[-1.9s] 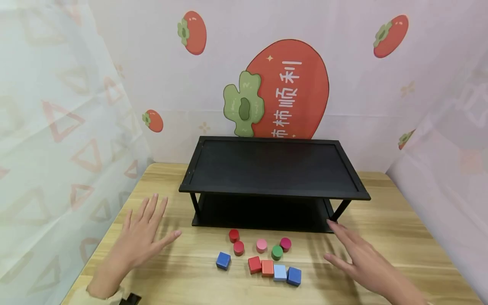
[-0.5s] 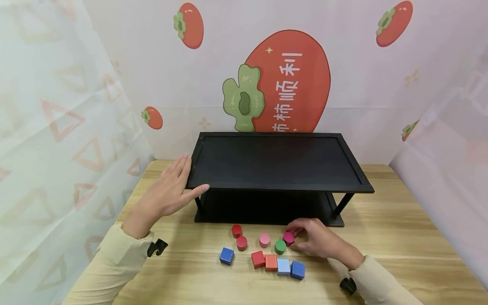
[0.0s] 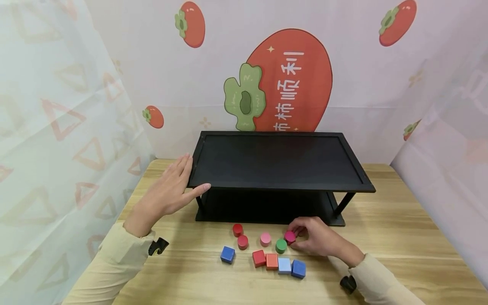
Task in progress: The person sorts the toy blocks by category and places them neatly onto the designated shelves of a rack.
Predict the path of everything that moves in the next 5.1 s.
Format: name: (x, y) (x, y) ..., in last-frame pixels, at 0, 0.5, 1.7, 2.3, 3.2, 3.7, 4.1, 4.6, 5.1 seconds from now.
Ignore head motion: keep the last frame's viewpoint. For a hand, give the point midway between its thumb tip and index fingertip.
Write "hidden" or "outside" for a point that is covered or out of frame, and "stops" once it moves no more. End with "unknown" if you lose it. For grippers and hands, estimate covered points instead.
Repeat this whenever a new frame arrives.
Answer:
magenta cylinder block: (290, 237) (291, 230) (228, 177) (215, 167) (211, 171) stops
right hand: (289, 242) (291, 236) (230, 181) (214, 171) (215, 169) (244, 187) (268, 215) (278, 235) (281, 246)

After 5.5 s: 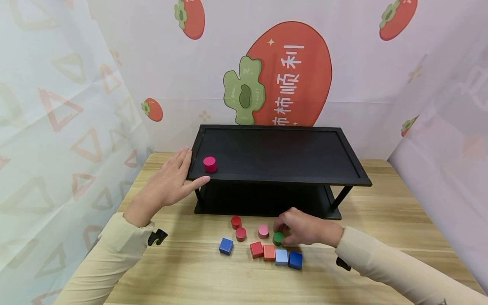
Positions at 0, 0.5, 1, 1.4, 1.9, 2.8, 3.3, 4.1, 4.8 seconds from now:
green cylinder block: (278, 238) (277, 237) (272, 223) (265, 204) (253, 173) (239, 165) stops
right hand: (279, 242) (279, 239) (274, 226) (266, 206) (255, 175) (239, 166) (243, 167) (267, 220) (267, 230)

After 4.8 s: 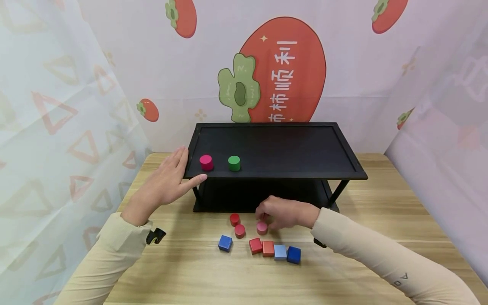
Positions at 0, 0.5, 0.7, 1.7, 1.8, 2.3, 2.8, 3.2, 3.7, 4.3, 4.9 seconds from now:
light pink cylinder block: (262, 228) (261, 227) (262, 227) (269, 211) (269, 207) (268, 178) (263, 163) stops
right hand: (264, 227) (262, 230) (263, 230) (270, 216) (271, 212) (271, 182) (267, 165) (264, 162) (263, 164) (263, 163) (251, 199)

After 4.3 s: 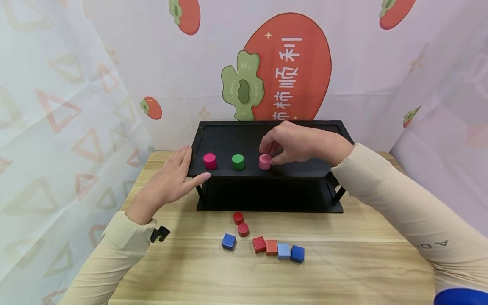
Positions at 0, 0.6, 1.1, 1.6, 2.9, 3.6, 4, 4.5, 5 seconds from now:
red cylinder block: (238, 218) (238, 218) (238, 218) (238, 218) (247, 215) (281, 205) (293, 189) (296, 160) (293, 158)
right hand: (268, 162) (255, 198) (244, 214) (238, 216) (247, 220) (282, 208) (297, 192) (300, 161) (297, 159)

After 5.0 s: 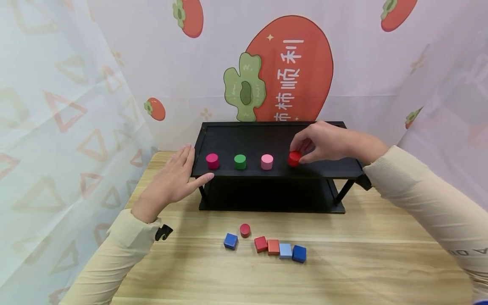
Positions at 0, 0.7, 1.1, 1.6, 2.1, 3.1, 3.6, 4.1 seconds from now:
crimson cylinder block: (245, 230) (245, 230) (245, 230) (245, 230) (245, 230) (246, 231) (246, 229) (256, 228)
right hand: (298, 159) (295, 160) (290, 161) (274, 188) (258, 214) (246, 234) (246, 234) (257, 234)

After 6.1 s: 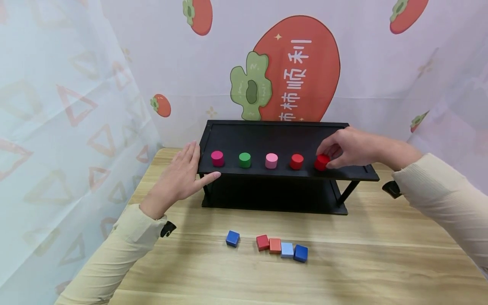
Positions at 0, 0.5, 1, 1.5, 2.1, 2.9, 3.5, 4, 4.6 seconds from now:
dark blue cube block: (301, 253) (301, 253) (301, 253) (301, 253) (301, 253) (302, 250) (293, 229) (271, 211) (249, 200)
right hand: (323, 163) (325, 163) (325, 171) (311, 224) (301, 255) (301, 256) (292, 233) (270, 214) (247, 201)

